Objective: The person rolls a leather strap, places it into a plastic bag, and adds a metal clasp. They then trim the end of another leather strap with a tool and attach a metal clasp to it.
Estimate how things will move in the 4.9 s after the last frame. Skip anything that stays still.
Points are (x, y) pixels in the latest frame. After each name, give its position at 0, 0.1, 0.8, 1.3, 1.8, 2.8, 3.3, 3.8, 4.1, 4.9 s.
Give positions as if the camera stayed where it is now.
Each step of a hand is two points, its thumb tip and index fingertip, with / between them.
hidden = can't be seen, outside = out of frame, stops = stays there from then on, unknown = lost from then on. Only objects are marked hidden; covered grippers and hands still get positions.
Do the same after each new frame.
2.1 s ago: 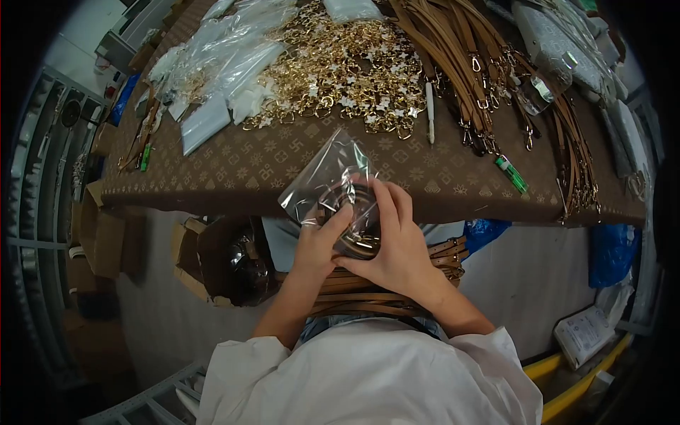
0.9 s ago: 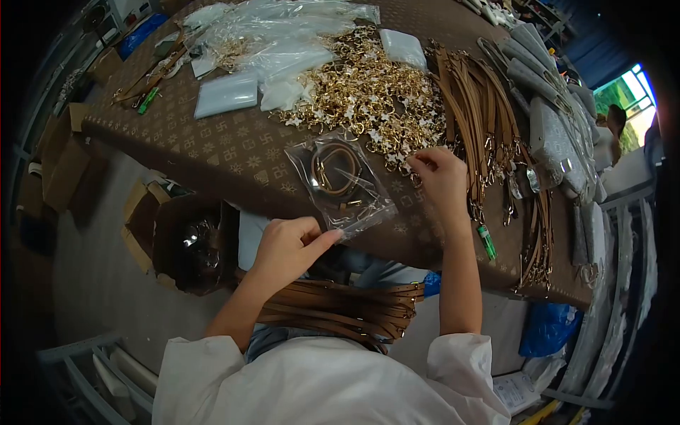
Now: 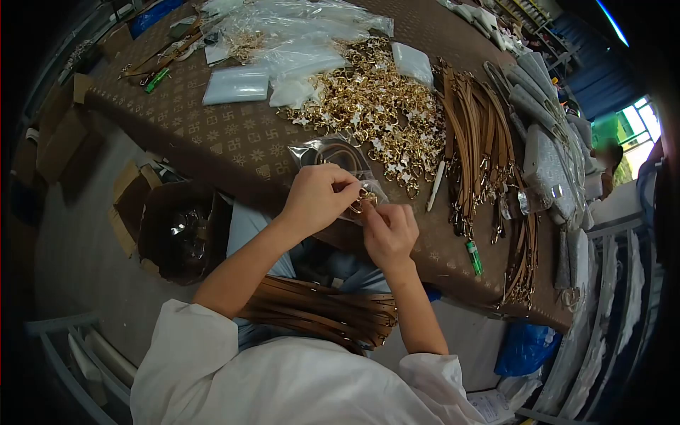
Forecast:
clear plastic bag with coiled strap: (338, 168) (337, 167) (378, 241) (361, 254) (367, 275) (239, 251) hidden hidden hidden hidden
gold metal clasp charm: (363, 199) (367, 198) (386, 244) (369, 257) (322, 254) (245, 246) hidden hidden hidden hidden
long brown leather strap with buckle: hidden hidden hidden hidden hidden hidden (315, 316) (361, 320) (298, 313) (389, 339)
left hand: (356, 188)/(354, 185) (362, 203)/(361, 193) (341, 217)/(359, 215) (333, 239)/(340, 202) (368, 263)/(370, 259) (205, 244)/(207, 241) (294, 304)/(294, 294) (301, 306)/(299, 310) (209, 265)/(214, 267) (269, 284)/(265, 287)
right hand: (370, 213)/(366, 204) (365, 216)/(363, 205) (414, 258)/(428, 237) (403, 261)/(411, 261) (383, 260)/(389, 261) (348, 270)/(348, 262) (345, 334)/(346, 324) (440, 340)/(434, 334) (362, 342)/(363, 333) (570, 362)/(565, 355)

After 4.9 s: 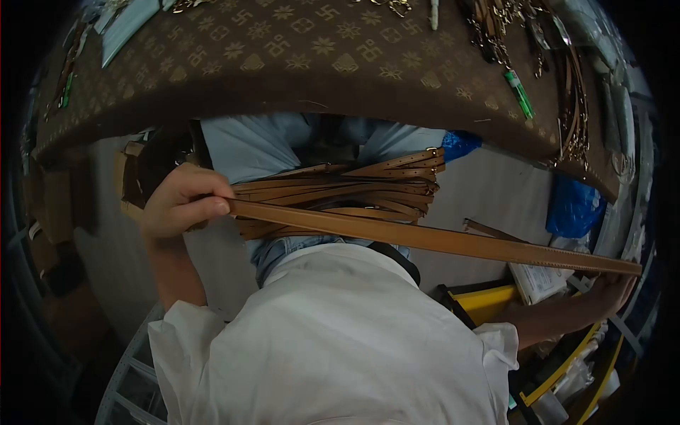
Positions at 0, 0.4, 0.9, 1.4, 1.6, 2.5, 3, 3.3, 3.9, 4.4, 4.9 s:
long brown leather strap with buckle: (420, 237) (375, 195) (317, 124) (272, 84) (313, 114) (329, 135) (327, 138) (330, 144) (337, 146) (339, 147) (342, 150)
black thread snips: hidden hidden hidden hidden hidden (465, 78) (363, 175) (357, 174) (364, 178) (365, 179) (375, 183)
left hand: (225, 210)/(227, 213) (245, 202)/(253, 200) (246, 126)/(273, 113) (251, 108)/(279, 159) (303, 140)/(329, 172) (324, 179)/(350, 177) (319, 183)/(342, 158) (321, 186)/(345, 174) (326, 186)/(348, 187) (326, 188)/(353, 179) (328, 190)/(358, 187)
right hand: (635, 273)/(630, 258) (522, 240)/(526, 225) (336, 162)/(322, 169) (487, 39)/(498, 37) (480, 54)/(488, 53) (468, 92)/(463, 86) (366, 190)/(370, 140) (364, 189)/(362, 151) (370, 193)/(368, 152) (370, 195)/(369, 155) (373, 198)/(381, 150)

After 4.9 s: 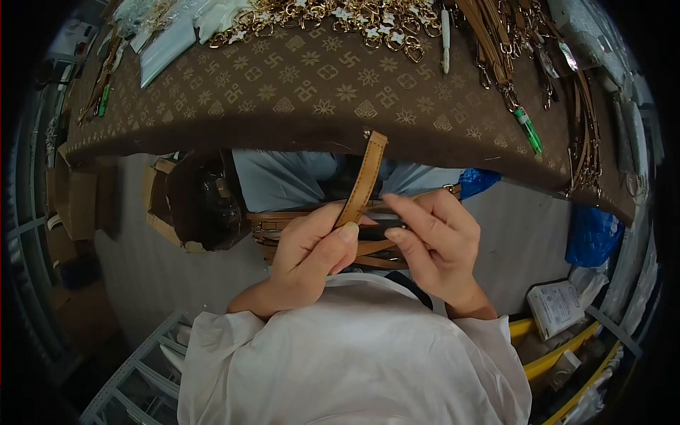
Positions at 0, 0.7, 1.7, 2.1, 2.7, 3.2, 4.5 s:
long brown leather strap with buckle: (360, 191) (387, 197) (365, 188) (369, 195) (363, 194) (356, 190) (359, 186)
black thread snips: (387, 220) (433, 180) (426, 170) (408, 207) (400, 215) (409, 197) (476, 93)
left hand: (347, 225)/(373, 223) (363, 227)/(386, 217) (359, 216)/(362, 215) (360, 223)/(353, 219) (360, 221)/(354, 221) (352, 215)/(350, 213) (348, 217)/(351, 214)
right hand: (386, 233)/(392, 193) (391, 173)/(389, 197) (395, 180)/(386, 183) (371, 214)/(377, 207) (373, 213)/(372, 205) (381, 212)/(390, 175) (472, 106)/(484, 87)

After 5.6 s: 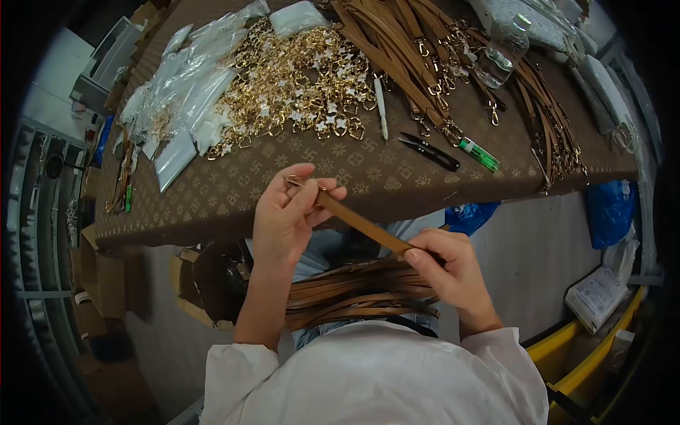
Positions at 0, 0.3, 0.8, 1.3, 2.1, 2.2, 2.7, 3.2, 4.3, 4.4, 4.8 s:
long brown leather strap with buckle: (369, 227) (481, 226) (476, 219) (453, 202) (384, 184) (388, 176) (379, 191) (278, 227) (282, 245) stops
black thread snips: (431, 152) (431, 152) (431, 152) (431, 152) (431, 152) (431, 152) (431, 152) (431, 152) (349, 261) stops
short brown leather handle strap: hidden (389, 62) (369, 46) (317, 66) (279, 120) (278, 121) (289, 170) (295, 165) (311, 189) stops
left hand: (303, 181)/(311, 167) (443, 113)/(413, 127) (410, 100)/(393, 102) (310, 86)/(321, 90) (262, 187)/(255, 169) (262, 195)/(270, 186) (281, 252)/(299, 227) (281, 250)/(307, 232) (311, 268)/(325, 261) stops
right hand: (408, 256)/(407, 254) (501, 254)/(488, 260) (502, 247)/(483, 248) (484, 227)/(465, 234) (404, 211)/(393, 216) (415, 205)/(403, 212) (404, 215)/(394, 222) (324, 261)/(327, 256) (346, 273)/(335, 243) stops

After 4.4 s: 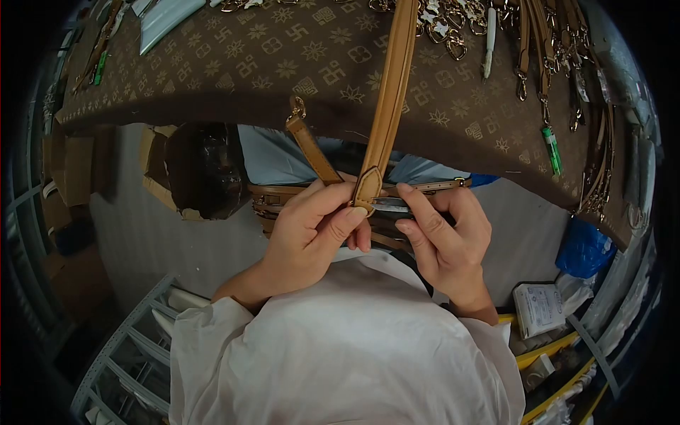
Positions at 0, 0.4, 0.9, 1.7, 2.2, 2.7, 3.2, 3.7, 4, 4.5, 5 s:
long brown leather strap with buckle: (319, 160) (319, 161) (319, 162) (318, 162) (321, 160) (324, 183) (295, 196) (317, 180) (355, 213) (273, 225) (281, 145)
black thread snips: (396, 206) (394, 208) (427, 197) (382, 208) (440, 168) (534, 104) stops
short brown leather handle strap: (391, 96) (390, 96) (390, 98) (392, 99) (392, 102) (404, 88) (446, 126) (383, 76) (369, 60) (379, 59) (311, 112)
left hand: (359, 210)/(375, 201) (359, 208)/(379, 197) (359, 208)/(379, 201) (361, 211)/(375, 202) (363, 212)/(382, 204) (345, 233)/(366, 229) (314, 230)/(329, 227) (322, 229)/(332, 231) (305, 196)/(322, 198) (283, 181)/(318, 193) (250, 178)/(277, 186)
right hand: (397, 224)/(404, 187) (396, 223)/(403, 188) (413, 213)/(428, 173) (390, 221)/(396, 184) (436, 179)/(454, 145) (396, 94)/(373, 87) (573, 60)/(538, 54) (497, 99)/(464, 75) (367, 235)/(373, 231) (321, 222)/(332, 203) (323, 106)/(330, 88)

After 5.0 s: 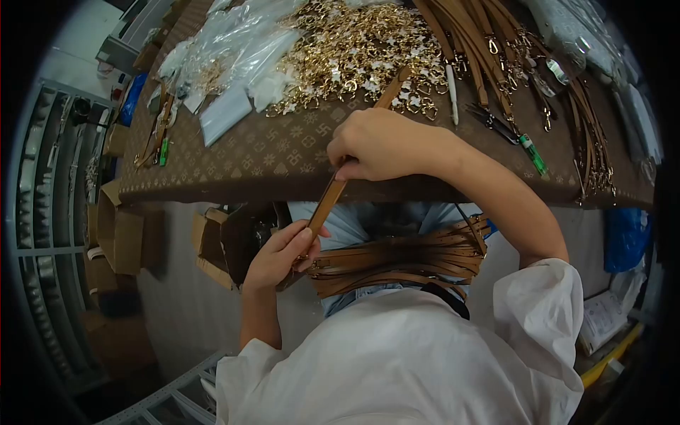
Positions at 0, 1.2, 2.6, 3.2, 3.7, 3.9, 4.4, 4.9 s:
long brown leather strap with buckle: (326, 204) (355, 199) (463, 200) (426, 175) (414, 184) (431, 202) (414, 206) (384, 187)
short brown leather handle strap: (341, 181) (365, 211) (444, 179) (408, 184) (408, 173) (417, 195) (409, 207) (392, 171)
left hand: (308, 228)/(326, 235) (346, 174)/(336, 123) (458, 231)/(453, 173) (357, 160)/(399, 201) (425, 222)/(413, 160) (444, 280)/(430, 220) (369, 175)/(407, 223) (340, 164)/(394, 178)
right hand: (347, 175)/(349, 164) (394, 244)/(391, 270) (477, 255)/(489, 249) (467, 204)/(472, 187) (438, 244)/(435, 267) (446, 269)/(443, 267) (434, 200)/(425, 193) (368, 241)/(417, 156)

